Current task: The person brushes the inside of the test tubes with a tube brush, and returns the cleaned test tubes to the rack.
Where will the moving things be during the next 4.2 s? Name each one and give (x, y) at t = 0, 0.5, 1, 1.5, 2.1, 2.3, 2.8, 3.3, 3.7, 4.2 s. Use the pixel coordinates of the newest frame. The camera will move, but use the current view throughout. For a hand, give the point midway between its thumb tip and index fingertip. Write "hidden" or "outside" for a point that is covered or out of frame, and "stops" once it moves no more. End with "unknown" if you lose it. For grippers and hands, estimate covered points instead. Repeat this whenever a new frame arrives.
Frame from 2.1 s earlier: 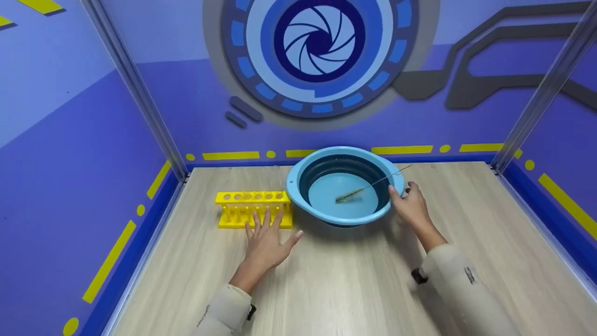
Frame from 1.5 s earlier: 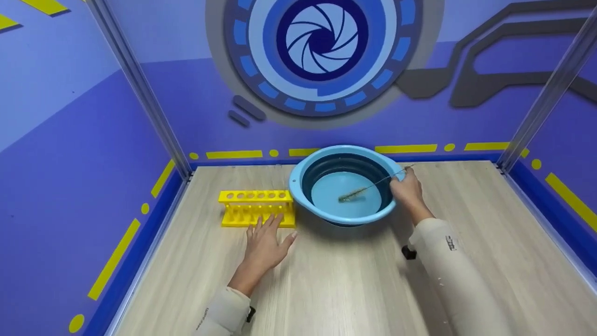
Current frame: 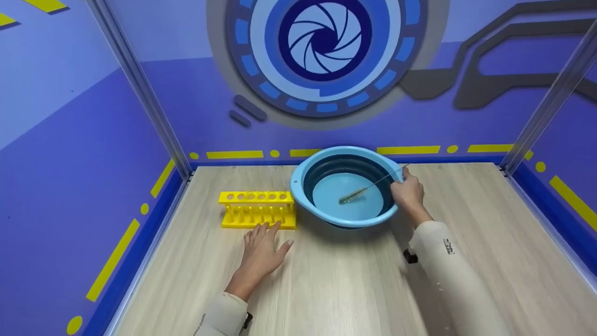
light blue collapsible basin: (348, 188) (348, 192) (349, 200) (348, 210) (350, 217) (349, 220) (349, 225) (350, 230) stops
wire-handled tube brush: (375, 185) (376, 187) (377, 195) (378, 204) (381, 213) (380, 214) (380, 218) stops
left hand: (289, 234) (287, 234) (286, 235) (282, 233) (281, 236) (280, 236) (278, 236) (275, 237) stops
right hand: (405, 178) (405, 182) (407, 189) (409, 198) (414, 207) (412, 208) (412, 212) (412, 217) (421, 205) (419, 209)

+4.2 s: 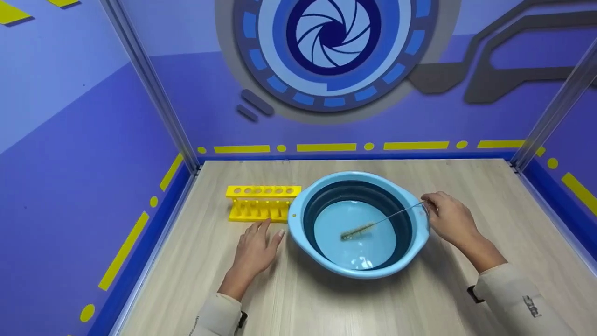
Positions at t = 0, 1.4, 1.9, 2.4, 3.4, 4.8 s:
right hand: (426, 205) (437, 224) (442, 225) (431, 225) (432, 226) (425, 229)

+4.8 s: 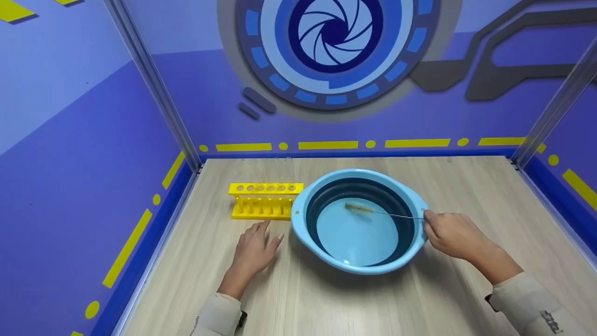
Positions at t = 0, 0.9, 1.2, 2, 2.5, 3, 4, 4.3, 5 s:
clear glass test tube: hidden hidden hidden (256, 181) (252, 171) (252, 168) (275, 181) (286, 186) (293, 193)
left hand: (278, 230) (276, 225) (259, 194) (264, 180) (262, 173) (262, 170) (289, 183) (297, 190) (307, 195)
right hand: (428, 225) (431, 230) (431, 228) (432, 229) (433, 230) (434, 230) (444, 228) (445, 230) (449, 228)

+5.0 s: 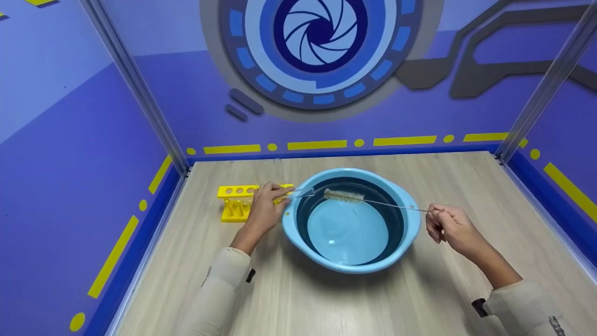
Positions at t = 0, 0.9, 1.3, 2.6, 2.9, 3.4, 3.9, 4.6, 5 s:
wire-handled tube brush: (380, 203) (372, 203) (374, 202) (369, 200) (371, 201) (370, 202) (362, 202) (350, 202) (343, 202)
clear glass test tube: (283, 194) (283, 193) (286, 195) (284, 194) (284, 196) (289, 196) (297, 197) (315, 197) (320, 199)
left hand: (296, 195) (301, 195) (304, 199) (302, 195) (303, 197) (308, 197) (315, 199) (336, 202) (341, 204)
right hand: (437, 224) (427, 224) (429, 213) (421, 209) (424, 214) (423, 219) (414, 218) (397, 220) (395, 216)

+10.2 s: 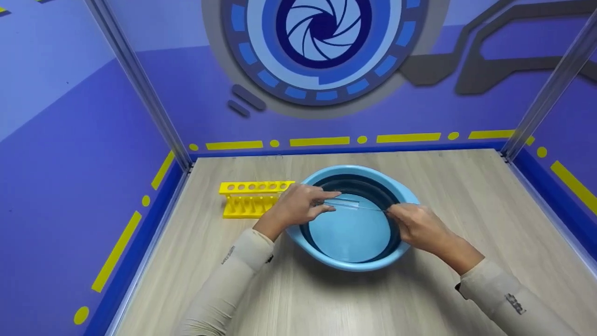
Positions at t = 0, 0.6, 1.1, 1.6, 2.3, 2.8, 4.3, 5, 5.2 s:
wire-handled tube brush: (338, 203) (351, 207) (360, 205) (362, 202) (372, 208) (381, 208) (379, 217) (383, 209) (383, 211)
clear glass test tube: (321, 200) (313, 200) (312, 200) (307, 196) (305, 200) (304, 197) (289, 199) stops
left hand: (342, 204) (332, 205) (333, 207) (328, 200) (325, 205) (323, 201) stops
right hand: (391, 220) (402, 223) (413, 217) (416, 222) (429, 218) (437, 228) (433, 239) (446, 220) (443, 224)

